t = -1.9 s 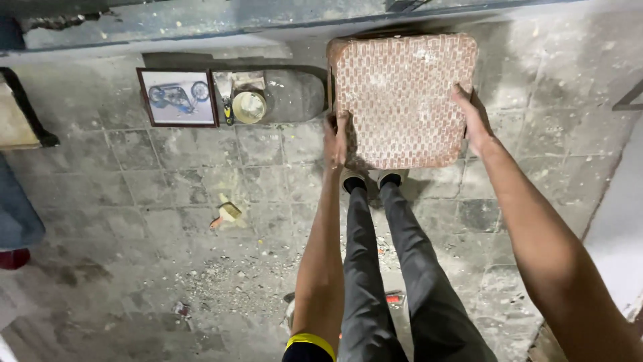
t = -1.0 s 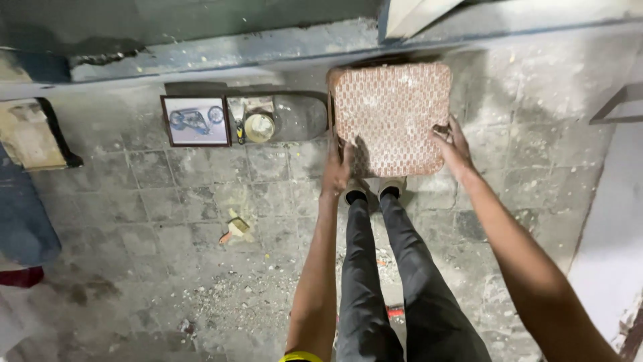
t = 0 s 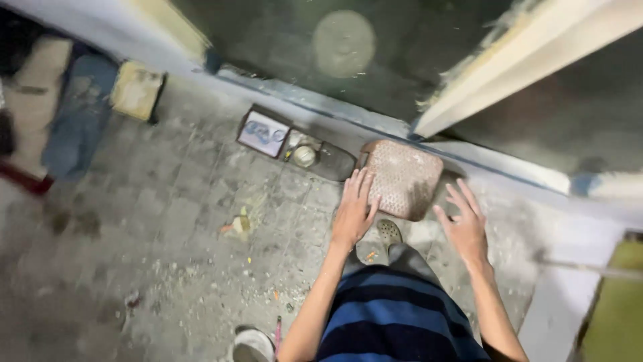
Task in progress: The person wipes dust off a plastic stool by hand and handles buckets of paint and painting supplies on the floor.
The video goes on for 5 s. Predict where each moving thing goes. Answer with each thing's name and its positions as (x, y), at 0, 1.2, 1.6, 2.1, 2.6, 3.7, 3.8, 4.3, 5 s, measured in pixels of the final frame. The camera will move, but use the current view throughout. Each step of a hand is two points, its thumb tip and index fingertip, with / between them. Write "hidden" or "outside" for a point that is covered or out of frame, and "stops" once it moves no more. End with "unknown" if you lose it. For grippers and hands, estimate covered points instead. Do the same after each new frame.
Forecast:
left hand: (379, 198)/(369, 172) outside outside outside outside outside outside outside outside
right hand: (436, 208)/(446, 185) (368, 327)/(345, 316) outside outside outside outside outside outside outside

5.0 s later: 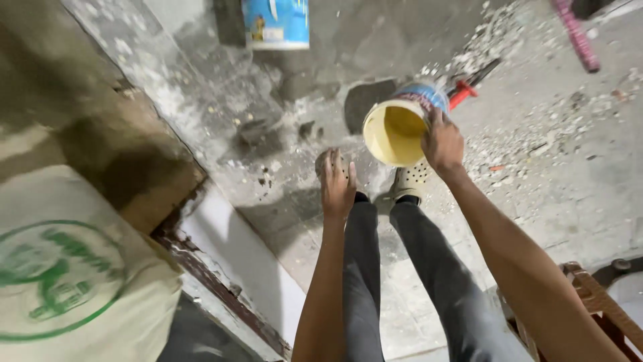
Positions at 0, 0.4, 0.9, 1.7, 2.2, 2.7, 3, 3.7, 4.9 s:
white-rimmed blue paint bucket: (404, 126) (408, 167) (570, 302) outside outside outside outside outside outside
left hand: (351, 165)/(337, 149) (369, 189)/(352, 163) outside outside outside outside outside unknown
right hand: (424, 133)/(433, 111) (475, 193)/(490, 177) outside outside outside outside outside outside outside

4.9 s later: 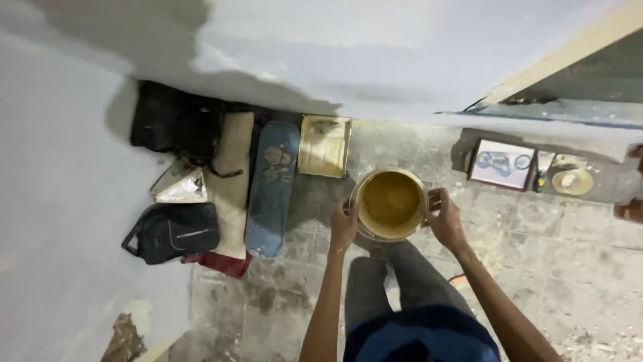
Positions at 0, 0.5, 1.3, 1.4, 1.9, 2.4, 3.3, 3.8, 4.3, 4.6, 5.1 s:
white-rimmed blue paint bucket: (390, 204) (377, 155) (371, 136) stops
left hand: (358, 204)/(353, 202) (351, 159)/(349, 158) (351, 141)/(349, 137) (351, 141)/(349, 138) (350, 143)/(344, 134) (340, 145)/(337, 137) (351, 155)/(361, 132) (397, 198)/(416, 172) (492, 321)/(522, 305) outside outside
right hand: (420, 205)/(428, 195) (400, 161)/(405, 153) (389, 143)/(392, 135) (389, 143)/(391, 135) (390, 150)/(394, 138) (387, 152)/(389, 147) (402, 196)/(419, 175) (440, 258)/(461, 244) outside outside outside

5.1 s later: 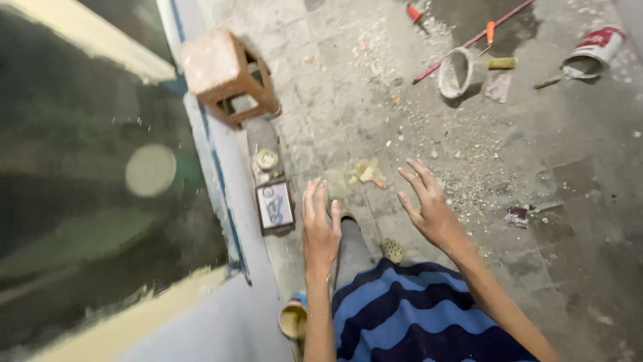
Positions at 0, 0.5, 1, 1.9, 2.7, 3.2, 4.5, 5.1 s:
left hand: (334, 203)/(323, 182) (313, 107)/(309, 83) outside outside outside outside outside outside
right hand: (399, 196)/(400, 169) (377, 115)/(388, 90) outside outside outside outside outside outside

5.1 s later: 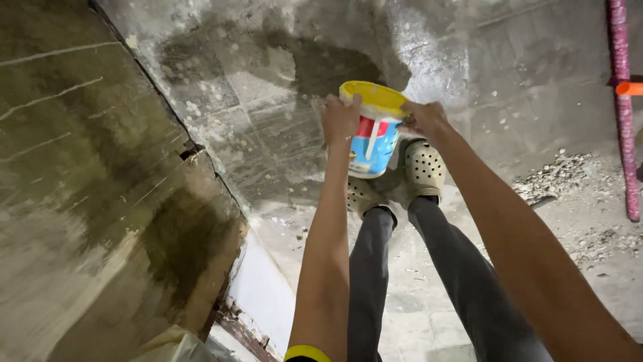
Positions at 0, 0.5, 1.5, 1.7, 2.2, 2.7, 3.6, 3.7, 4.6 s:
yellow-rimmed blue paint bucket: (373, 129) (423, 105) hidden hidden hidden outside outside outside outside
left hand: (358, 94)/(337, 100) (383, 144)/(366, 139) unknown
right hand: (403, 105)/(404, 114) (454, 144)/(469, 123) outside unknown

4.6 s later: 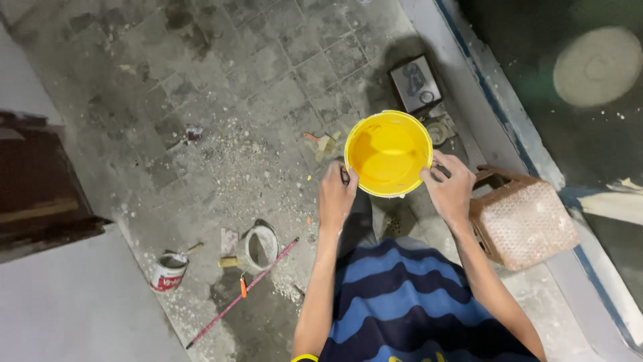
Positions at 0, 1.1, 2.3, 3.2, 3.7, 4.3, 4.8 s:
yellow-rimmed blue paint bucket: (389, 154) outside outside (382, 5) outside stops
left hand: (352, 169)/(345, 173) outside outside (363, 8)/outside outside outside outside
right hand: (425, 171)/(430, 152) outside (381, 16)/(389, 18) (381, 24)/(389, 24) (382, 9)/(395, 3) outside outside

